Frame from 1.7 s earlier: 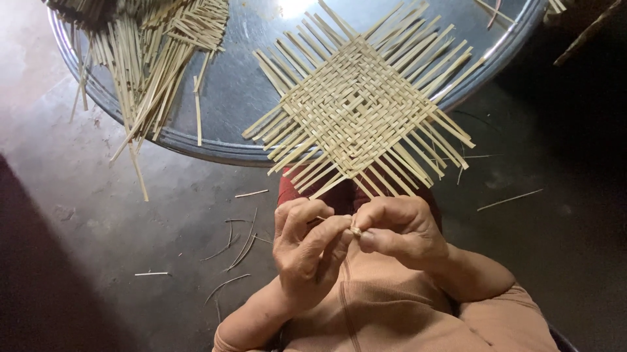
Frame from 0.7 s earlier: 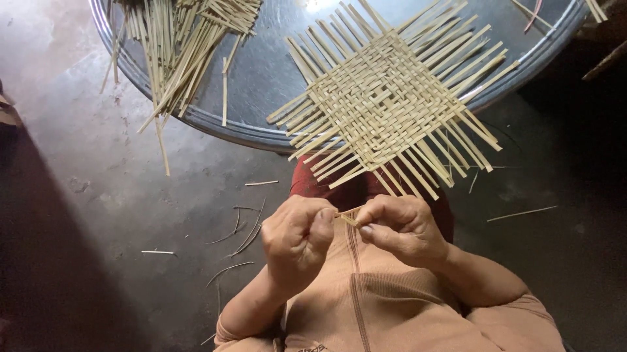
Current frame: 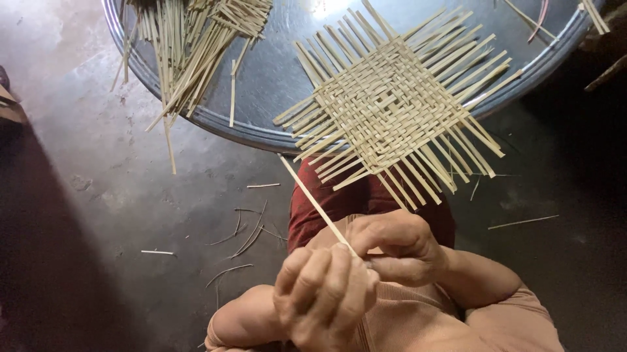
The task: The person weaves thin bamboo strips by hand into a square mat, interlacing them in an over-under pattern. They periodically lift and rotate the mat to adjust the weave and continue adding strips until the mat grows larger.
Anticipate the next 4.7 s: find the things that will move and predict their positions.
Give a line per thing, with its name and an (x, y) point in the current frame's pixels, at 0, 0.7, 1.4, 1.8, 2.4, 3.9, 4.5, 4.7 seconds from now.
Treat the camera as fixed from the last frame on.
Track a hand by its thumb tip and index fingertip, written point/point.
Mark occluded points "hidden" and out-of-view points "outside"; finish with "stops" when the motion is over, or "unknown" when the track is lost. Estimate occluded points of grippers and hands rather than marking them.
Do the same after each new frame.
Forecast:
long yellow bamboo strip: (328, 223) (334, 164) (346, 174) (333, 175) (303, 188) (362, 180) (333, 207) (295, 179)
thin pale bamboo peeling: hidden hidden hidden hidden (327, 155) (356, 255) (359, 284) (378, 273)
left hand: (373, 275)/(364, 268) (354, 199)/(352, 198) (393, 246)/(379, 207) (371, 217)/(380, 199) (281, 188)/(291, 179) (358, 201)/(356, 197) (367, 203)/(368, 191) (335, 185)/(338, 185)
right hand: (362, 267)/(350, 263) (366, 210)/(365, 216) (372, 208)/(363, 211) (368, 213)/(359, 211) (364, 197)/(356, 201) (354, 199)/(349, 205) (360, 207)/(358, 217) (363, 206)/(352, 207)

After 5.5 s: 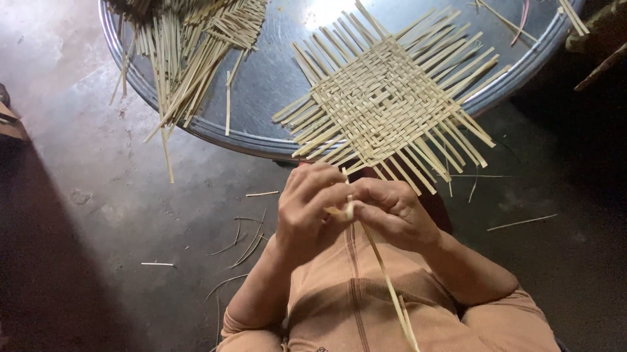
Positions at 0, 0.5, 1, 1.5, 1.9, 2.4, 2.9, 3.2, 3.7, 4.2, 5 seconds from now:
square woven bamboo mat: (384, 101) (384, 101) (384, 101) (384, 101) (384, 101) (384, 101) (384, 101) (393, 89) (342, 98) (337, 104) (339, 102)
long yellow bamboo strip: (343, 209) (295, 160) (362, 203) (232, 132) (151, 158) (169, 167) (471, 66) (533, 26) (457, 56) (446, 62) (448, 61)
thin pale bamboo peeling: (388, 282) (447, 272) (452, 271) (445, 272) (390, 260) (230, 199) hidden hidden hidden hidden hidden
left hand: (361, 203)/(356, 195) (307, 166)/(321, 178) (352, 205)/(361, 190) (304, 174)/(316, 161) (251, 164)/(252, 147) (197, 185)/(194, 164) (340, 133)/(336, 130) (386, 132)/(387, 106) (327, 120)/(330, 113) (337, 63)/(344, 56) (342, 66)/(352, 61)
right hand: (348, 202)/(343, 209) (349, 234)/(357, 243) (362, 235)/(370, 243) (365, 257)/(374, 265) (344, 225)/(337, 228) (249, 209)/(249, 204) (362, 119)/(351, 118) (451, 12)/(446, 10) (406, 36)/(396, 37) (403, 47)/(384, 48) (408, 52)/(381, 54)

